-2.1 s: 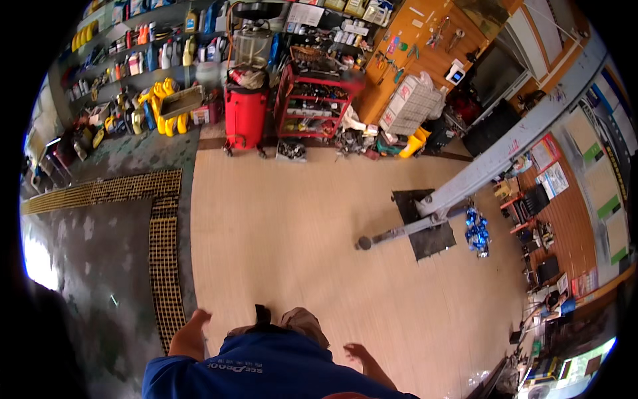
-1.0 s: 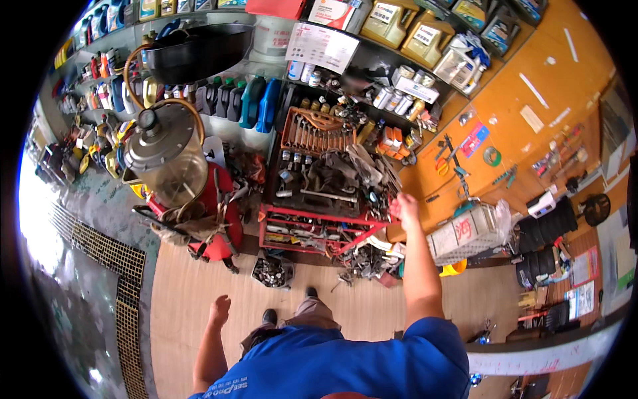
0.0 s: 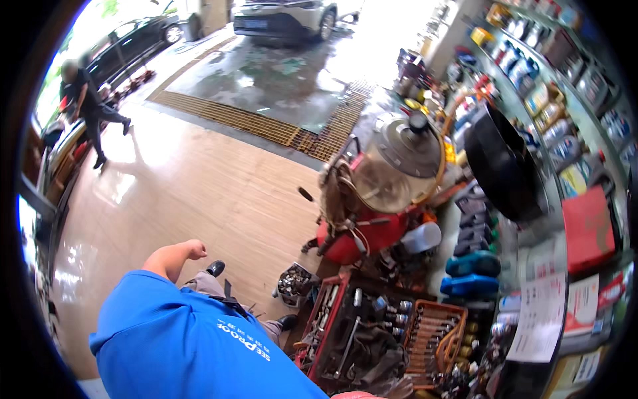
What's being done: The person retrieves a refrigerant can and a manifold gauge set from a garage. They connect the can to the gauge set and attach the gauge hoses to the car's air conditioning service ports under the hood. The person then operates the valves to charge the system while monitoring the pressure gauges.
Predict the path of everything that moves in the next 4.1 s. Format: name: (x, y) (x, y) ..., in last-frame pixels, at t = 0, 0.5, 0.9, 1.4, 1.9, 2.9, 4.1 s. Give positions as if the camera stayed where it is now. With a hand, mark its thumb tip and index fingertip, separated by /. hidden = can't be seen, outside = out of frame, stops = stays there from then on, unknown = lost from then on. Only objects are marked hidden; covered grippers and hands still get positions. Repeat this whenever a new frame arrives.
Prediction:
white refrigerant can: (380, 359) (307, 253) (180, 138) (134, 125) (138, 76) (149, 65) (168, 20)
left hand: (207, 255)/(204, 255) (188, 241)/(186, 244) (165, 143)/(178, 129) (133, 116)/(130, 116) (140, 71)/(136, 71) (150, 59)/(146, 64) (168, 18)/(167, 19)
right hand: outside (301, 257)/(319, 258) (176, 139)/(183, 121) (147, 91)/(150, 87) (205, 82)/(209, 82) (183, 47)/(185, 48) (172, 18)/(172, 19)

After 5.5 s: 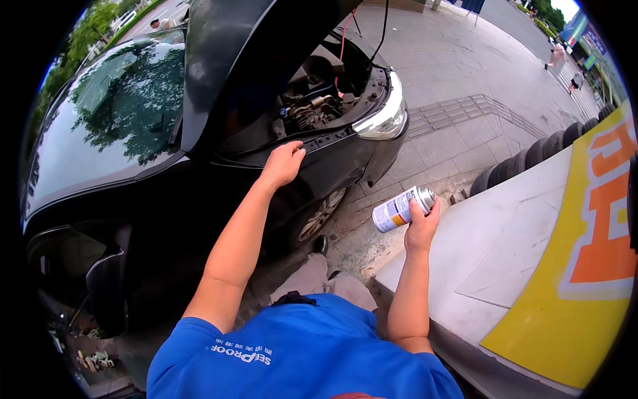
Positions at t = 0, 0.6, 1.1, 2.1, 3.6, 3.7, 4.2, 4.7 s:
white refrigerant can: (402, 208) (442, 151) (462, 133) (463, 82) (417, 46) (418, 41) (464, 35) (471, 30)
white refrigerant can: hidden hidden hidden hidden (380, 51) (380, 51) (381, 49) (455, 35)
yellow charging hose with red-knobbed can tap: hidden hidden hidden hidden (363, 20) (361, 20) (385, 47) (433, 4)
left hand: (304, 152)/(302, 146) (316, 106)/(320, 109) (306, 118)/(313, 118) (309, 121)/(315, 122) (419, 42)/(410, 48) (419, 38)/(412, 44) (457, 37)/(460, 35) (457, 32)/(453, 30)
right hand: (412, 204)/(425, 192) (454, 148)/(455, 147) (471, 128)/(472, 129) (469, 75)/(468, 76) (378, 33)/(373, 33) (361, 25)/(355, 21) (382, 48)/(384, 51) outside

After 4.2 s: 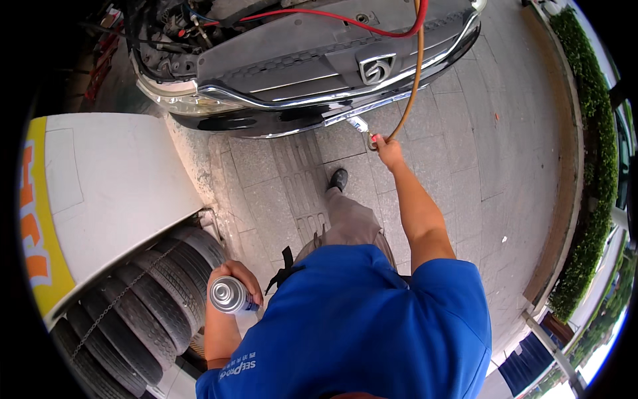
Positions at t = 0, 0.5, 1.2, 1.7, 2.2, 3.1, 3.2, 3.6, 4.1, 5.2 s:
white refrigerant can: (233, 296) (335, 356) (373, 347) (381, 352) (391, 344) stops
white refrigerant can: (357, 124) (297, 294) (327, 313) (380, 318) (399, 308) (407, 307) (406, 306) (415, 303) (413, 301) (427, 317)
yellow charging hose with red-knobbed can tap: (376, 141) (413, 285) (331, 341) (386, 258) (444, 318) (453, 297) (451, 287) (444, 278) (438, 276) (455, 271)
left hand: (223, 268)/(254, 294) (348, 318)/(313, 299) (377, 314)/(370, 310) (394, 312)/(346, 314) (398, 303)/(379, 299) (394, 304)/(392, 300) (394, 303)/(392, 300) (417, 316)/(398, 280) (413, 308)/(394, 278) (414, 308)/(411, 281)
right hand: (376, 134)/(376, 142) (578, 253)/(531, 282) (383, 307)/(371, 292) (451, 285)/(438, 283) (464, 304)/(461, 288) (462, 299)/(447, 268) (453, 293)/(438, 268) (434, 282)/(427, 276) (429, 281)/(423, 277) (445, 275)/(439, 272)

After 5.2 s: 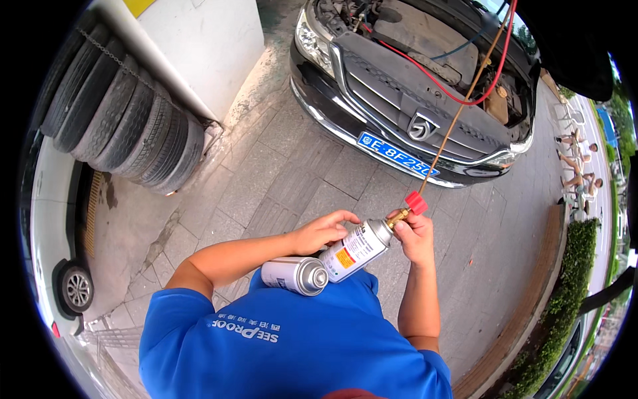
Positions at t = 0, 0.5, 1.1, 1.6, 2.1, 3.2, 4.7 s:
white refrigerant can: (294, 274) (309, 280) (314, 281) (304, 283) (295, 277) (288, 274) (284, 295)
white refrigerant can: (355, 250) (355, 246) (346, 224) (347, 231) (348, 249) (341, 247) (291, 258)
yellow charging hose with red-knobbed can tap: (408, 210) (400, 203) (391, 197) (388, 203) (393, 208) (391, 204) (274, 210)
left hand: (346, 240)/(358, 221) (349, 253)/(360, 222) (348, 253)/(343, 203) (347, 256)/(346, 209) (341, 256)/(356, 227) (334, 255)/(348, 225) (270, 236)/(288, 222)
right hand: (394, 222)/(389, 218) (388, 216)/(384, 211) (376, 212)/(374, 207) (373, 219)/(370, 212) (379, 225)/(374, 217) (376, 221)/(371, 212) (259, 218)/(259, 208)

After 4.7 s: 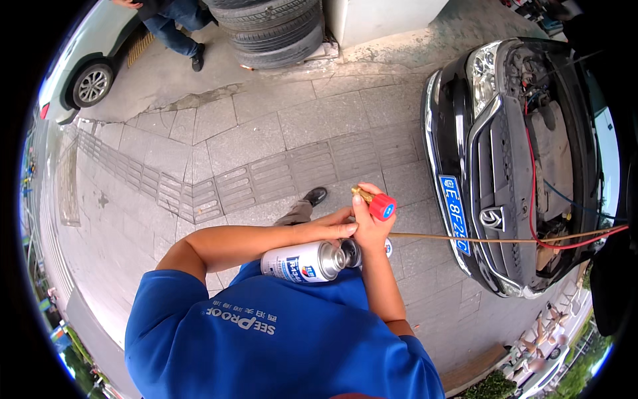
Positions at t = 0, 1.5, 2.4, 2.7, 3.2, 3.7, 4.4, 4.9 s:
white refrigerant can: (302, 262) (441, 244) (392, 200) (458, 200) (498, 287) (507, 312) (545, 240) (541, 219)
white refrigerant can: (351, 252) (382, 267) hidden hidden hidden hidden hidden hidden
yellow charging hose with red-knobbed can tap: (375, 202) (397, 308) (397, 260) (426, 253) (459, 282) (467, 277) (487, 227) (511, 204)
left hand: (356, 224)/(367, 214) (376, 271)/(379, 253) (350, 214)/(355, 205) (383, 233)/(396, 219) (418, 271)/(442, 251) (417, 287)/(433, 254) (436, 219)/(444, 206) (483, 182)/(479, 185)
right hand: (356, 197)/(362, 187) (392, 295)/(404, 284) (391, 258)/(398, 251) (417, 250)/(423, 246) (449, 281)/(454, 274) (454, 279)/(452, 275) (478, 227)/(472, 226) (502, 204)/(496, 208)

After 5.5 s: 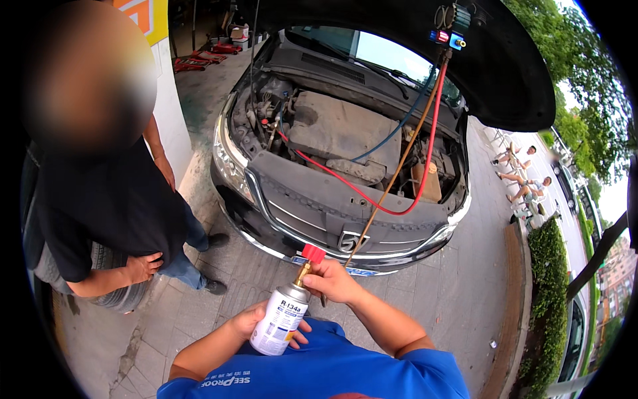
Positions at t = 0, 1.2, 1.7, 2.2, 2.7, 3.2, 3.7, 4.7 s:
white refrigerant can: (279, 320) (272, 332) (280, 318) (275, 305) (266, 272) (255, 280) (255, 286) (253, 296)
yellow charging hose with red-knobbed can tap: (310, 260) (302, 295) (307, 296) (304, 293) (292, 239) (289, 270) (294, 288) (294, 296)
left hand: (258, 308)/(304, 307) (257, 347)/(281, 294) (265, 352)/(292, 303) (273, 350)/(283, 286) (290, 314)/(279, 279) (265, 303)/(267, 265) (257, 304)/(271, 274) (253, 305)/(269, 278)
right hand: (301, 279)/(298, 280) (292, 308)/(291, 305) (296, 308)/(293, 303) (295, 307)/(294, 300) (292, 276)/(294, 276) (305, 284)/(285, 266) (299, 295)/(293, 279) (293, 298)/(296, 287)

